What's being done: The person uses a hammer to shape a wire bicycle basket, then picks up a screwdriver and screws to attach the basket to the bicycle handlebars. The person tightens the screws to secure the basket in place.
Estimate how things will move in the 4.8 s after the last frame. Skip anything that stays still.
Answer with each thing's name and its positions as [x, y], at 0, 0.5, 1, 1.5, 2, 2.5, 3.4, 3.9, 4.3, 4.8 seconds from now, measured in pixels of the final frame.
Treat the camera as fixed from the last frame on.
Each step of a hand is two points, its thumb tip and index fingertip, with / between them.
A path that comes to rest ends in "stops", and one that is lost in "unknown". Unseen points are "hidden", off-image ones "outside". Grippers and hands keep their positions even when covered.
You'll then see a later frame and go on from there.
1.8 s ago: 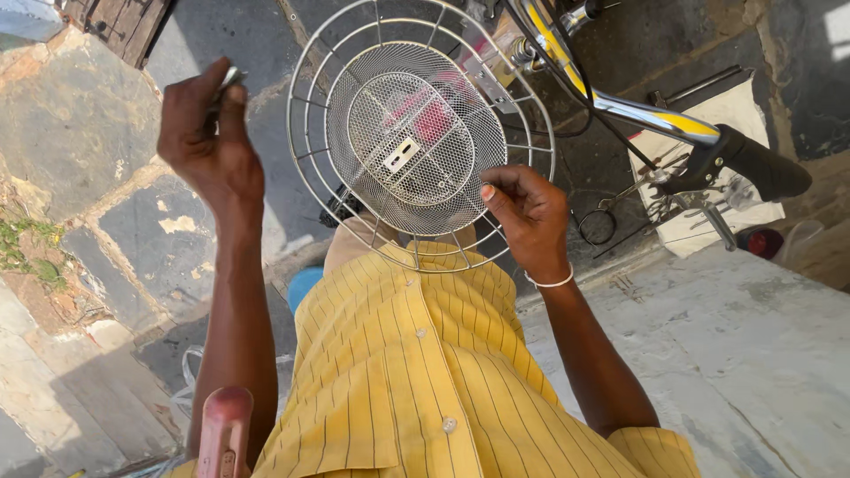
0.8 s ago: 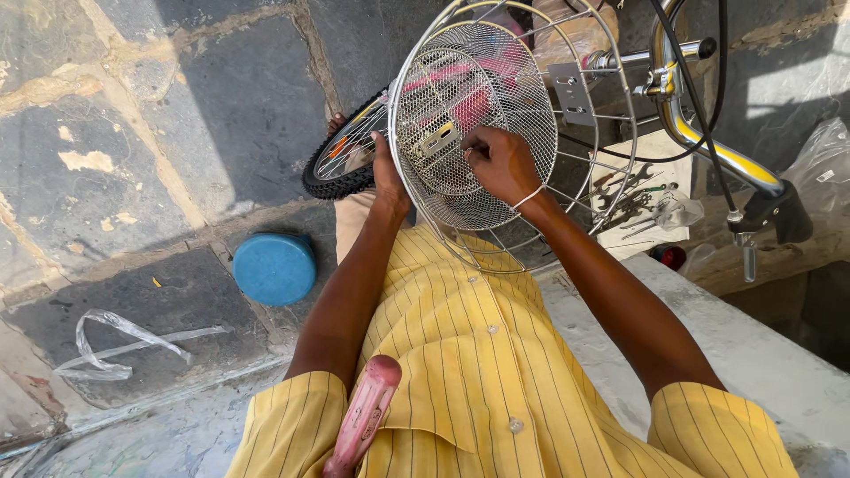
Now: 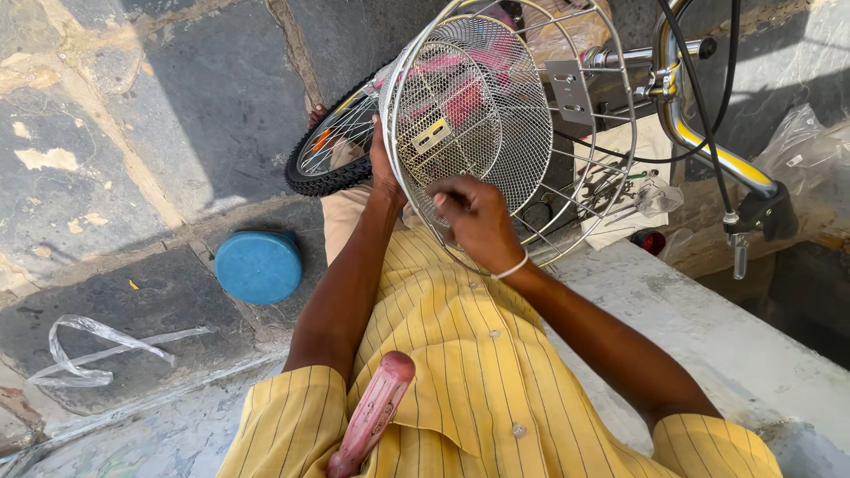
silver wire bicycle basket: [491, 122] [500, 132] [503, 135] [504, 134] stops
left hand: [372, 113]/[410, 109] [379, 123]/[417, 118] [381, 122]/[416, 119] stops
right hand: [440, 193]/[431, 187] [451, 139]/[449, 135] [445, 135]/[445, 132] [445, 148]/[452, 142] [447, 157]/[450, 141] [453, 150]/[452, 142] [452, 150]/[454, 139] [450, 140]/[450, 141] [455, 142]/[458, 143] [457, 136]/[455, 135]

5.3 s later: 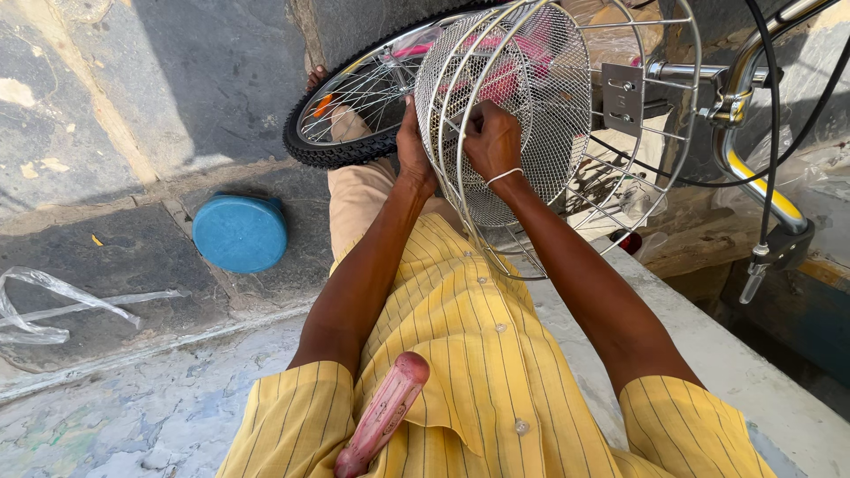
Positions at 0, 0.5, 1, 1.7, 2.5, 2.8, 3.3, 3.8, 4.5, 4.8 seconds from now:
left hand: [407, 97]/[446, 96] [406, 95]/[445, 93] [406, 94]/[445, 95] [406, 97]/[442, 92] [406, 93]/[442, 89] [408, 92]/[443, 89] [406, 93]/[442, 92] [405, 92]/[443, 91] [388, 96]/[416, 103] [288, 50]/[314, 42]
right hand: [469, 122]/[467, 123] [472, 125]/[469, 123] [465, 130]/[472, 121] [502, 132]/[504, 133] [495, 167]/[494, 159] [494, 165]/[494, 157] [482, 174]/[488, 165] [486, 170]/[491, 166] [489, 170]/[489, 165] [472, 162]/[482, 164]

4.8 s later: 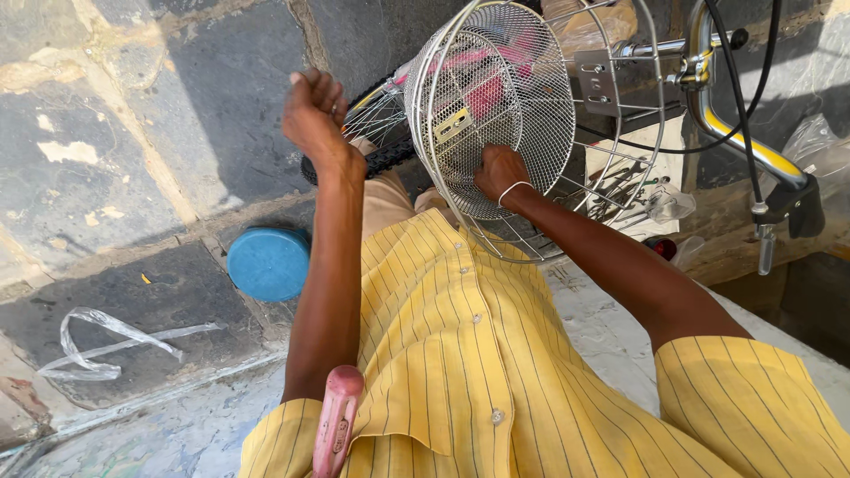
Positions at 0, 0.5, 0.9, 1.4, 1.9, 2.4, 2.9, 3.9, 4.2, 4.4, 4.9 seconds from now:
small metal screw: hidden hidden [540, 143] [547, 135] [517, 129] hidden hidden hidden hidden hidden [446, 144]
left hand: [296, 79]/[319, 72] [367, 40]/[377, 26] [542, 121]/[539, 120] [540, 135]/[549, 121] [348, 104]/[354, 92] [407, 120]/[425, 118] [407, 110]/[428, 109] [405, 125]/[411, 132] [411, 124]/[420, 131] [414, 126]/[425, 131] [404, 125]/[427, 128]
right hand: [479, 172]/[489, 173] [467, 155]/[476, 155] [547, 139]/[552, 130] [552, 145]/[555, 123] [515, 136]/[514, 126] [490, 174]/[486, 169] [471, 199]/[469, 192] [471, 201]/[469, 195] [475, 182]/[474, 179] [466, 166]/[465, 162] [452, 146]/[446, 139]

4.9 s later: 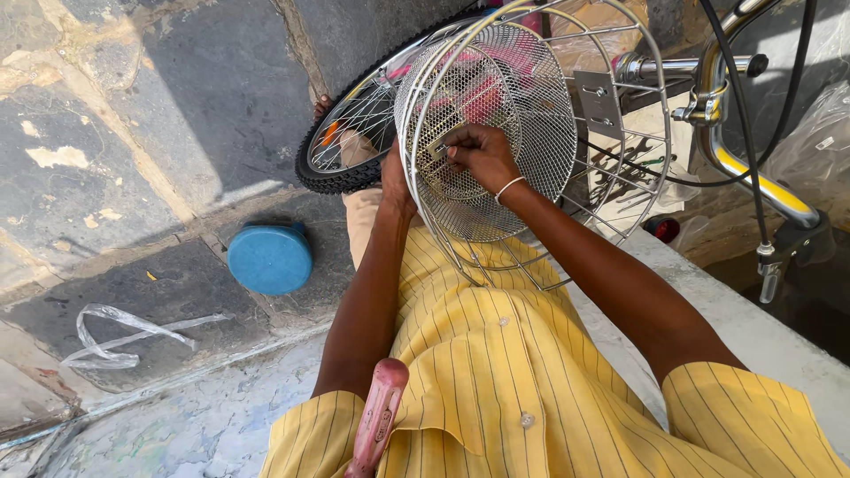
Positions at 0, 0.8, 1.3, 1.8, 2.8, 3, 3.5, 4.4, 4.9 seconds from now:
small metal screw: [444, 147] [442, 148] [454, 136] [467, 139] [451, 140] hidden hidden [437, 156] [443, 153]
left hand: [398, 129]/[423, 129] [402, 130]/[424, 127] [405, 130]/[427, 123] [403, 123]/[428, 123] [416, 128]/[425, 131] [413, 133]/[425, 135] [411, 120]/[417, 124] [405, 129]/[417, 133] [422, 133]/[431, 132]
right hand: [449, 150]/[444, 143] [443, 147]/[442, 147] [458, 136]/[458, 136] [471, 142]/[471, 141] [454, 144]/[455, 139] [472, 145]/[472, 143] [464, 163]/[465, 159] [442, 158]/[440, 153] [448, 157]/[443, 151]

